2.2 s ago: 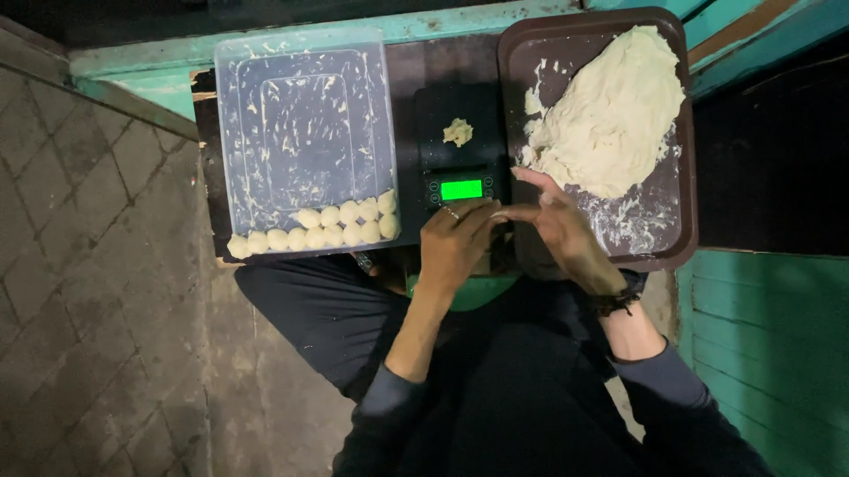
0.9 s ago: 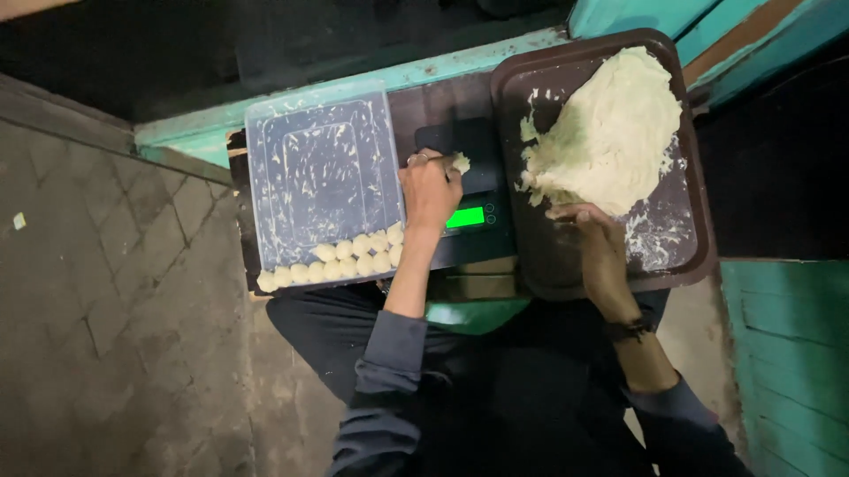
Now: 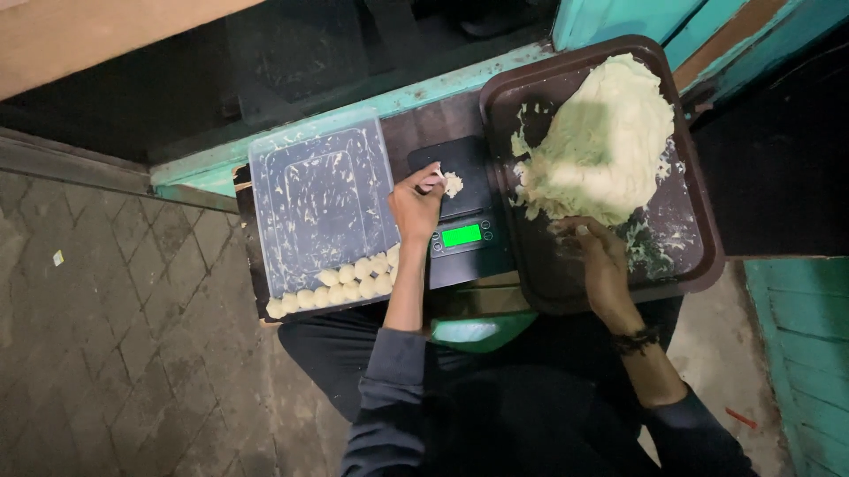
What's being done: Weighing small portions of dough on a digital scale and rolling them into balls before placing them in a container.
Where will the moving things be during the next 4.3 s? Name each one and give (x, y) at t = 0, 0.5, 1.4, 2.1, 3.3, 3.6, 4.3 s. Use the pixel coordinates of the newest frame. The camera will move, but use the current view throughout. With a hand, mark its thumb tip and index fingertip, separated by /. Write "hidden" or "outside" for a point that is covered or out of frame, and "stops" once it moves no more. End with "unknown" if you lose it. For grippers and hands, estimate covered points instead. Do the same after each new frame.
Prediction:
left hand: (442, 186)/(437, 165) (436, 193)/(430, 182) (499, 244)/(477, 231) (448, 221)/(456, 222) (441, 191)/(441, 187) (446, 190)/(441, 187) (423, 174)/(433, 167)
right hand: (583, 224)/(557, 224) (555, 216)/(539, 211) (564, 232)/(502, 205) (570, 230)/(508, 214) (589, 221)/(549, 228) stops

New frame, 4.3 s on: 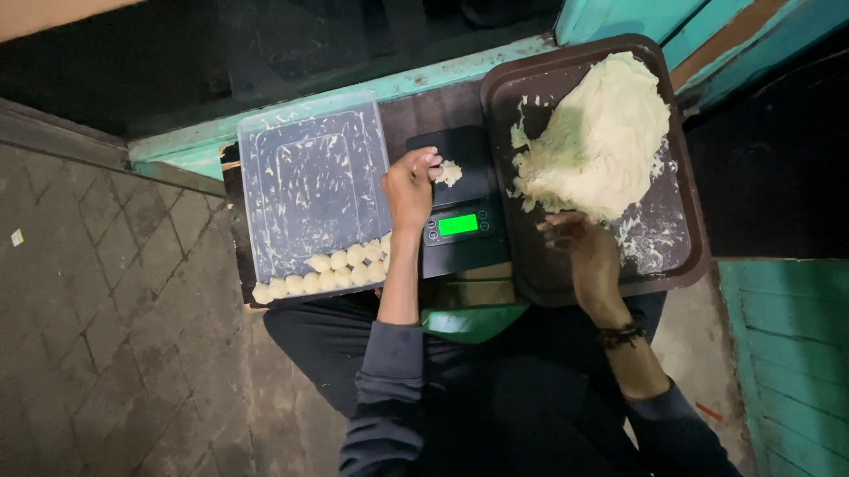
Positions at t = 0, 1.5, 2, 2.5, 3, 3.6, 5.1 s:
left hand: (425, 159)/(435, 153) (445, 172)/(449, 164) (445, 171)/(434, 149) (431, 165)/(443, 157) (434, 172)/(446, 151) (413, 170)/(428, 164) (535, 254)/(535, 243)
right hand: (592, 213)/(553, 221) (595, 220)/(560, 226) (582, 219)/(558, 223) (543, 226)/(561, 233) (563, 218)/(567, 229) (567, 208)/(558, 212) (529, 245)/(545, 223)

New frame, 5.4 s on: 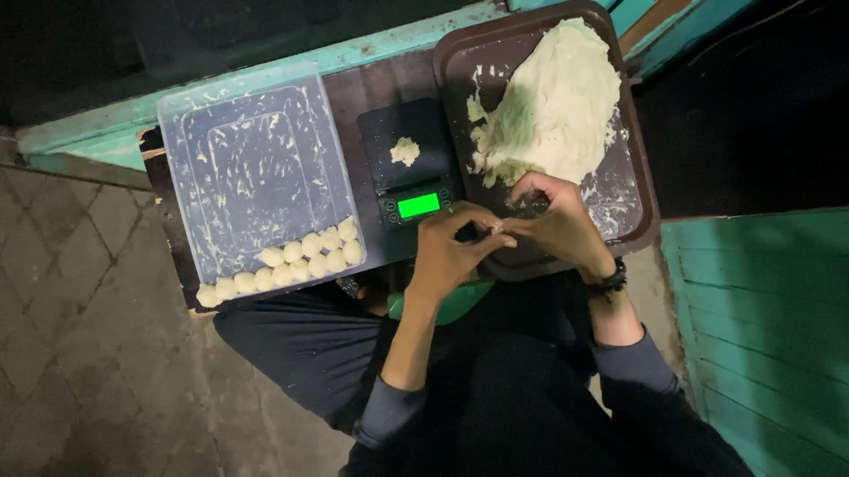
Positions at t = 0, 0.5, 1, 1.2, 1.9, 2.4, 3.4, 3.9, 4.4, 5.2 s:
left hand: (510, 238)/(498, 225) (465, 199)/(473, 208) (384, 150)/(402, 148) (392, 151)/(398, 150) (386, 148)/(400, 144) (400, 154)/(404, 154) (373, 187)/(366, 174) (155, 321)/(125, 320) (185, 290)/(161, 277) (184, 287)/(166, 280)
right hand: (493, 228)/(510, 204) (515, 203)/(509, 203) (520, 207)/(524, 205) (519, 206)/(531, 206) (530, 201)/(527, 191) (536, 197)/(534, 190) (512, 202)/(519, 201) (277, 262)/(260, 242) (217, 264)/(195, 259) (220, 277)/(204, 290)

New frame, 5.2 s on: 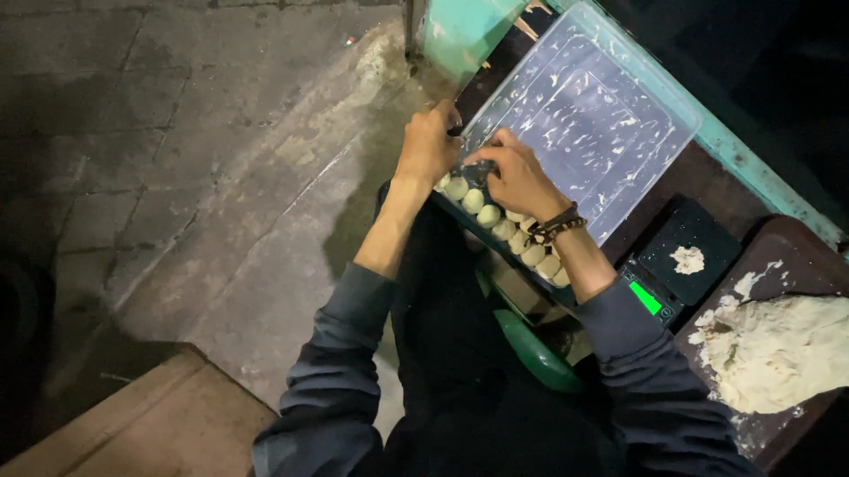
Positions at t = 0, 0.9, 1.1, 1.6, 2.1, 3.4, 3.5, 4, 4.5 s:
left hand: (456, 143)/(456, 124) (456, 142)/(455, 122) (454, 143)/(453, 124) (451, 141)/(449, 122) (452, 134)/(450, 116) (443, 132)/(441, 118) stops
right hand: (493, 174)/(468, 164) (500, 170)/(500, 161) (500, 161)/(483, 154) (496, 175)/(489, 176) (492, 175)/(510, 187) (583, 80)/(574, 69) (581, 85)/(575, 69) (573, 93)/(560, 70) (564, 99)/(551, 76)

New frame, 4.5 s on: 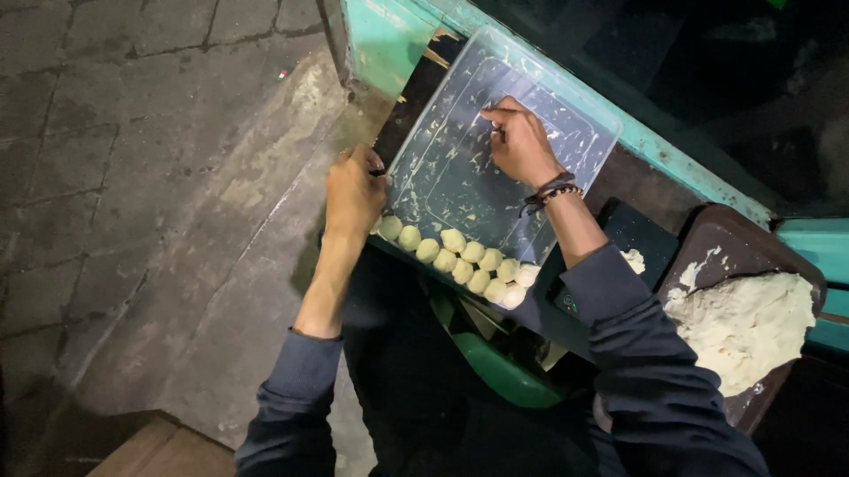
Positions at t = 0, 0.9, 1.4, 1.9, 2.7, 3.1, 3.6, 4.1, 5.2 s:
left hand: (382, 182)/(376, 171) (381, 181)/(375, 169) (381, 180)/(377, 170) (379, 175)/(377, 167) (691, 271)/(692, 253) (677, 270)/(693, 262) (639, 248)/(656, 248) (643, 261)/(650, 257) (651, 253)/(665, 240)
right hand: (495, 136)/(479, 115) (484, 158)/(466, 137) (457, 159)/(461, 159) (529, 187)/(524, 185) (680, 267)/(686, 266) (695, 283)/(687, 270) (711, 285)/(698, 276) (720, 297)/(708, 288) (709, 296)/(697, 289)

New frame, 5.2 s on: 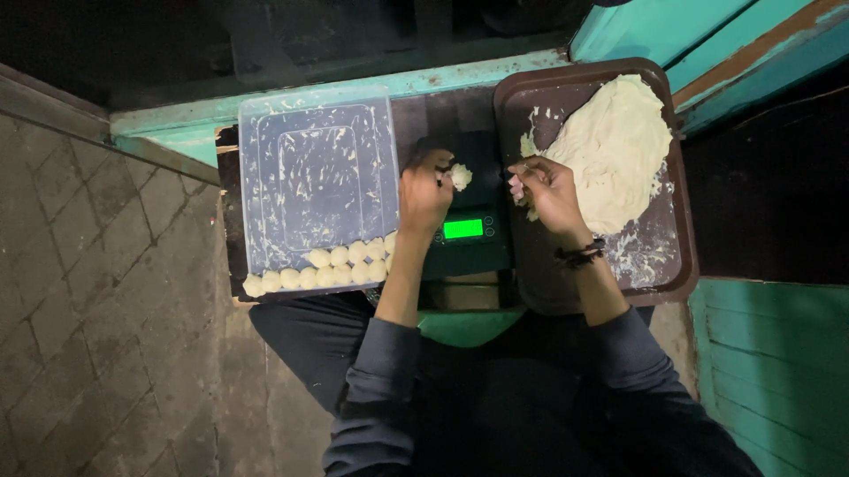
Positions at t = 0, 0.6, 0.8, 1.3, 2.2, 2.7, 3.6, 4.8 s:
left hand: (448, 175)/(451, 157) (407, 163)/(407, 146) (345, 193)/(339, 181) (346, 314)/(337, 310) (360, 312)/(350, 307) (367, 306)/(353, 308) (352, 316)/(352, 313) (352, 315)/(345, 304)
right hand: (521, 168)/(512, 169) (520, 172)/(522, 173) (514, 177)/(517, 176) (381, 183)/(370, 170) (359, 157)/(334, 153) (357, 168)/(342, 168) (349, 166)/(338, 165) (357, 200)/(342, 199)

